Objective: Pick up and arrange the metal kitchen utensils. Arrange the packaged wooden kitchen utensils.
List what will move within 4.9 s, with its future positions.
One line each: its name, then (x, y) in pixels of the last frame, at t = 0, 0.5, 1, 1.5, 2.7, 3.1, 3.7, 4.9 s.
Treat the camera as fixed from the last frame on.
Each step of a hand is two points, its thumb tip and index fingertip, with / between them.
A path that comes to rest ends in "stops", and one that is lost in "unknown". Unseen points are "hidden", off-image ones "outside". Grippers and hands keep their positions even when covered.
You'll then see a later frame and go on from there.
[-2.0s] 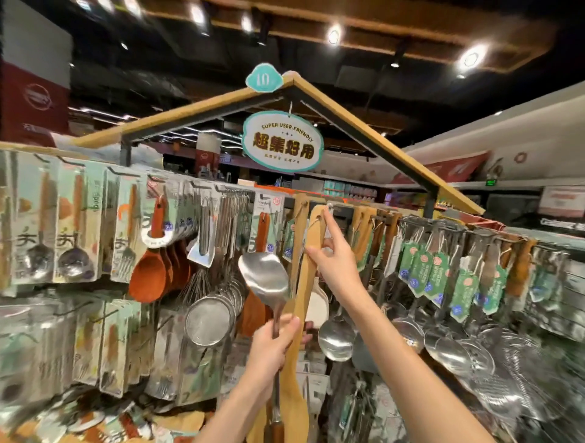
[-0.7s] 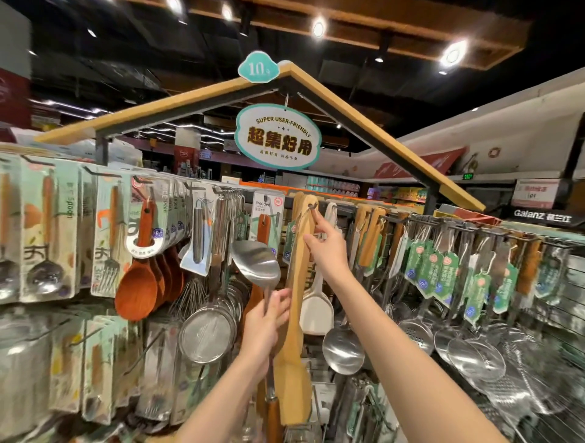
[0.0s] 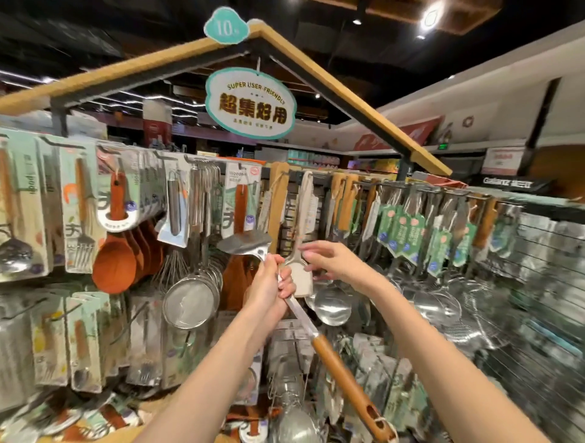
steel spatula with wooden handle: (306, 324) (371, 335) (406, 291) (395, 271) (379, 257) hidden hidden hidden
packaged red wooden spatula: hidden hidden hidden hidden hidden (198, 419) (198, 419) (144, 400)
left hand: (270, 254)/(282, 261) (339, 312)/(327, 312) (388, 310)/(411, 327) (402, 253)/(392, 236) (376, 267)/(369, 239) (282, 351)/(284, 319) outside (65, 400)/(67, 375)
right hand: (301, 254)/(296, 248) (442, 341)/(422, 330) (441, 220)/(443, 206) (410, 191)/(418, 173) (380, 212)/(395, 188) (309, 303)/(315, 277) outside/(211, 437) (146, 414)/(167, 368)

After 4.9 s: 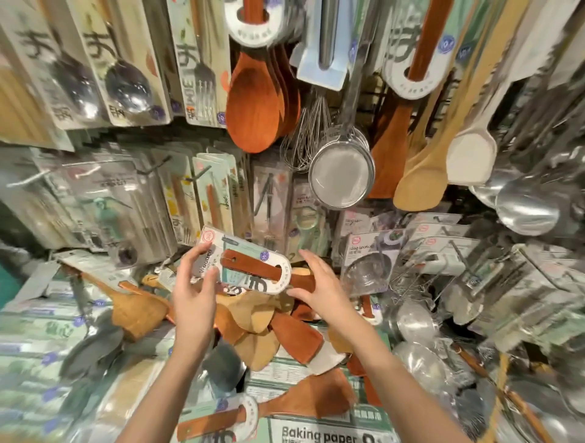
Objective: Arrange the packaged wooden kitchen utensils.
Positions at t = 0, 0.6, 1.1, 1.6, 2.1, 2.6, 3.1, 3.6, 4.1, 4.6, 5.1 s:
packaged red wooden spatula: (283, 276) (303, 213) (428, 157) (443, 122) (416, 104) (408, 95) stops
brown wooden spatula: (338, 338) (338, 338) (338, 338) (338, 338) (338, 338) (338, 338) (333, 310) (377, 338) (429, 383) (536, 333) outside
left hand: (213, 266)/(212, 242) (251, 198)/(205, 140) (410, 223)/(416, 205) (433, 183)/(442, 169) (399, 182)/(398, 133) (314, 257)/(339, 245) (264, 308)/(285, 293) (292, 328)/(308, 308) (383, 338)/(381, 307) (560, 267)/(558, 199) outside
right hand: (285, 288)/(297, 248) (302, 219)/(311, 215) (492, 20)/outside outside outside (382, 203)/(380, 183) (324, 307)/(330, 291) (375, 344)/(365, 332) (434, 416)/(430, 388) (526, 330)/(533, 307) outside

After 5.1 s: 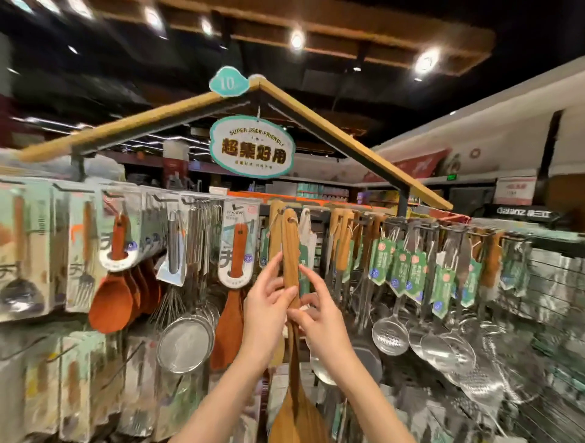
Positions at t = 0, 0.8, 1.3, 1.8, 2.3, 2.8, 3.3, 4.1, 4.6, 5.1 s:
brown wooden spatula: (292, 329) (272, 312) (220, 313) stops
packaged red wooden spatula: hidden hidden hidden hidden outside outside outside outside outside (93, 409)
left hand: (295, 289)/(286, 251) (274, 271)/(271, 242) (204, 355)/(214, 339) outside outside outside outside outside outside outside
right hand: (288, 309)/(296, 264) (275, 275)/(281, 239) (274, 289)/(282, 260) outside outside outside outside outside outside (80, 388)/(105, 356)

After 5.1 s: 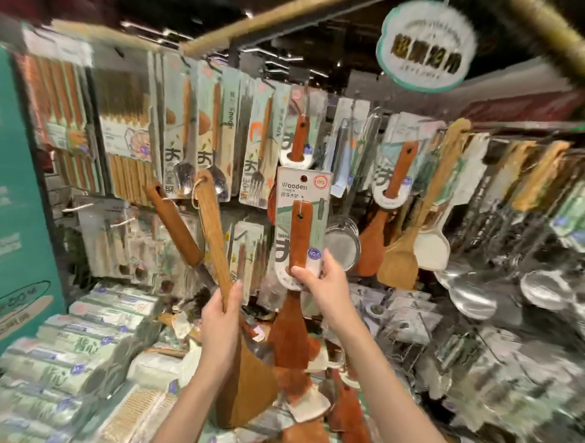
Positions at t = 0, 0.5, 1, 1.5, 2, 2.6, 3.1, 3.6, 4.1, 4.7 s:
steel spatula with wooden handle and tag: (219, 292) (321, 233) (368, 212) (375, 213) (429, 226) (434, 223) (403, 220) (429, 242) (583, 296) outside
brown wooden spatula with string loop: (233, 315) (328, 264) (367, 239) (369, 243) (428, 243) (443, 245) (436, 228) (423, 222) stops
packaged red wooden spatula: (295, 283) (399, 253) (406, 228) (394, 212) (384, 207) stops
left hand: (238, 281)/(246, 296) (347, 233)/(356, 248) (396, 216)/(389, 244) (383, 210)/(393, 241) (445, 226)/(444, 262) (454, 222)/(467, 241) (419, 224)/(416, 216) (431, 224)/(447, 246) (570, 274)/outside outside
right hand: (290, 265)/(299, 245) (401, 233)/(443, 197) (416, 204)/(438, 173) (403, 193)/(425, 172) (461, 167)/(482, 142) (479, 164)/(500, 135) (459, 165)/(467, 143) (517, 142)/(498, 135) outside outside

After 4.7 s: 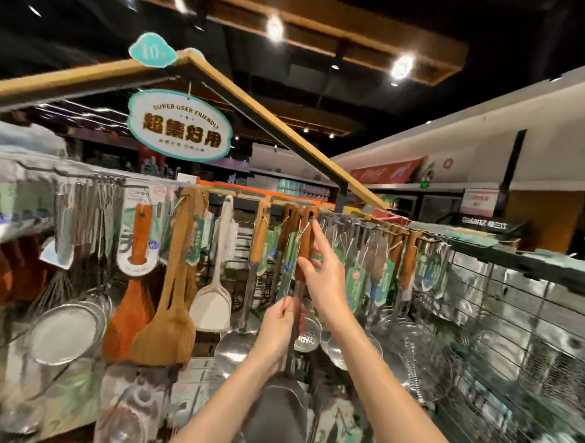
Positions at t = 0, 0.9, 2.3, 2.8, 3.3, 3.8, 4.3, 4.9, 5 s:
steel spatula with wooden handle and tag: (293, 324) (287, 295) stops
left hand: (294, 299)/(308, 310) (246, 319)/(254, 307) outside outside outside outside outside outside outside
right hand: (299, 258)/(314, 217) (295, 260)/(305, 227) outside outside outside outside outside outside outside

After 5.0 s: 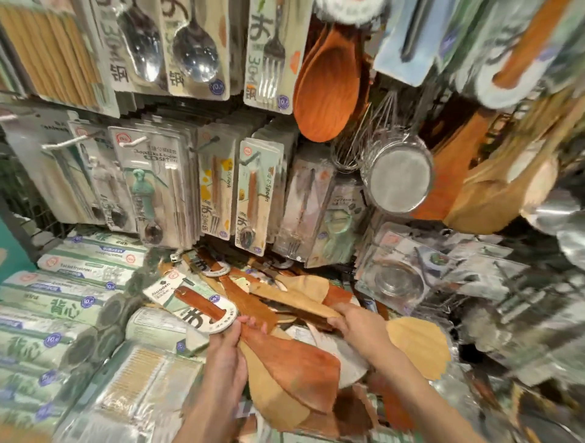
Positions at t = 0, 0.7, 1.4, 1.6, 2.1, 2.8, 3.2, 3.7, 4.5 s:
light wooden spatula with green tag: (245, 352) (386, 376) outside outside outside outside outside outside outside
packaged red wooden spatula: (236, 325) (371, 323) outside outside outside outside outside outside outside
light wooden spatula: (352, 320) outside outside outside outside outside outside stops
left hand: (239, 319)/(244, 317) (375, 315)/(392, 315) outside outside outside outside outside outside outside
right hand: (327, 313)/(327, 302) (490, 290)/(484, 287) outside outside outside outside outside outside outside

